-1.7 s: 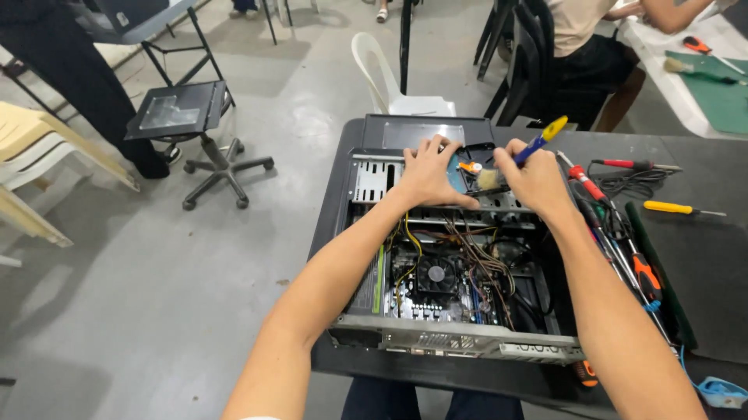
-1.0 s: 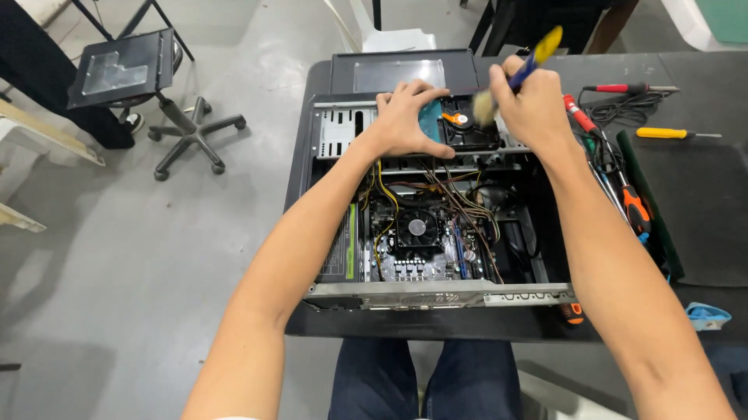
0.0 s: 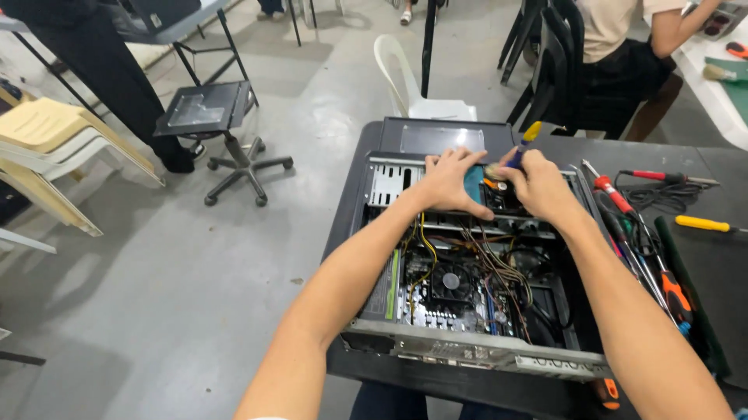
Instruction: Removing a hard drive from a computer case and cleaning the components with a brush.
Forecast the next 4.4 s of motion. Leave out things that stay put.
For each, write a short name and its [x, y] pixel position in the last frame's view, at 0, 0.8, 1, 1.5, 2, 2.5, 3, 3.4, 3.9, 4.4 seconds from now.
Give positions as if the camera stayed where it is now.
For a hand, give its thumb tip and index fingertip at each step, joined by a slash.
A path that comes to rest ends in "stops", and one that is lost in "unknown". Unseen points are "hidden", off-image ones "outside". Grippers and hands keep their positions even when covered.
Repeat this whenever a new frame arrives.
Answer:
paintbrush with blue and yellow handle: [515, 155] [532, 145] [543, 143] [519, 149] [515, 146] [516, 156] [531, 168] [533, 150] [545, 157] [520, 169]
right hand: [494, 166]/[499, 166] [506, 175]/[511, 158] [509, 171]/[515, 153] [506, 165]/[508, 152] [514, 177]/[512, 164] [514, 192]/[517, 174] [513, 164]/[521, 164] [506, 170]/[514, 166] [518, 179]/[522, 170] [501, 183]/[516, 180]

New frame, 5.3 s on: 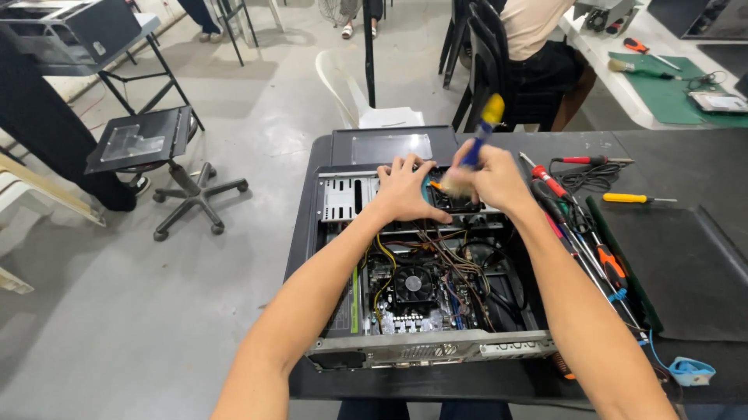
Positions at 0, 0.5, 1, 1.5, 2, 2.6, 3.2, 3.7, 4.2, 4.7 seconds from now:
paintbrush with blue and yellow handle: [473, 150] [475, 159] [461, 161] [450, 170] [444, 169] [448, 159] [479, 156] [453, 159] [443, 162] [464, 158]
left hand: [451, 223]/[434, 166] [452, 224]/[435, 167] [451, 223]/[434, 166] [453, 223]/[438, 169] [450, 224]/[435, 167] [426, 226]/[427, 158] stops
right hand: [450, 175]/[453, 170] [452, 177]/[453, 169] [432, 184]/[433, 178] [425, 188]/[427, 180] [425, 194]/[432, 190] [433, 194]/[434, 190] [432, 167]/[443, 169] [432, 164]/[440, 167] [428, 187]/[431, 185] [440, 181]/[445, 180]

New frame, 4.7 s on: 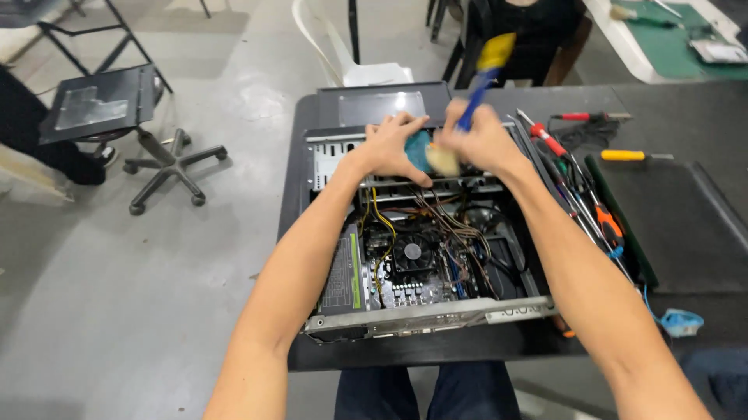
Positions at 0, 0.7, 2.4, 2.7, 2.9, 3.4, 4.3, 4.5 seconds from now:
paintbrush with blue and yellow handle: [469, 111] hidden hidden hidden hidden [491, 133] [542, 109] [484, 132]

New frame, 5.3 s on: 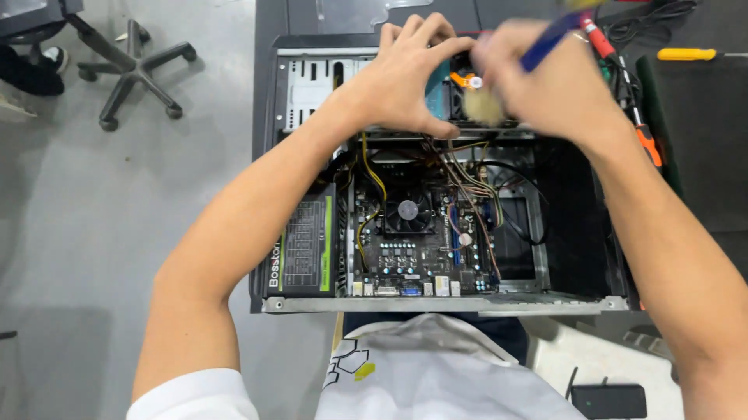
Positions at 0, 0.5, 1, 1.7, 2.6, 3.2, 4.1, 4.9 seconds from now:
paintbrush with blue and yellow handle: [538, 52] [549, 66] [578, 62] [549, 71] [550, 63] [618, 58] [530, 51] [502, 18]
hard drive with blue circuit board: [470, 89] [472, 90] [470, 88] [469, 91] [469, 89] [471, 86] [450, 85] [459, 85]
left hand: [458, 140]/[473, 44] [460, 141]/[479, 36] [457, 143]/[474, 35] [459, 144]/[477, 34] [456, 145]/[477, 33] [454, 94]/[443, 97] unknown
right hand: [486, 43]/[496, 82] [501, 45]/[504, 87] [504, 41]/[513, 83] [499, 54]/[507, 90] [494, 54]/[508, 90] [555, 1]/[543, 40] [468, 61]/[474, 100] [454, 9]/[463, 42]

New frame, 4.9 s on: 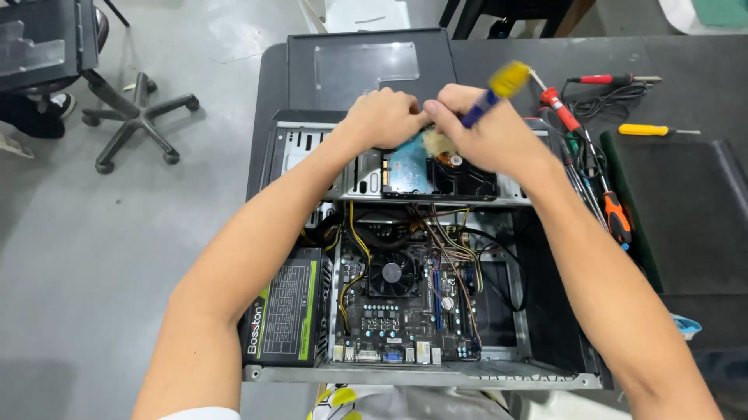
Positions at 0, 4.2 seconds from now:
paintbrush with blue and yellow handle: [475, 113] outside
hard drive with blue circuit board: [438, 166] [320, 113]
left hand: [441, 107]/[413, 125] [324, 135]/[328, 92]
right hand: [433, 104]/[442, 129] outside

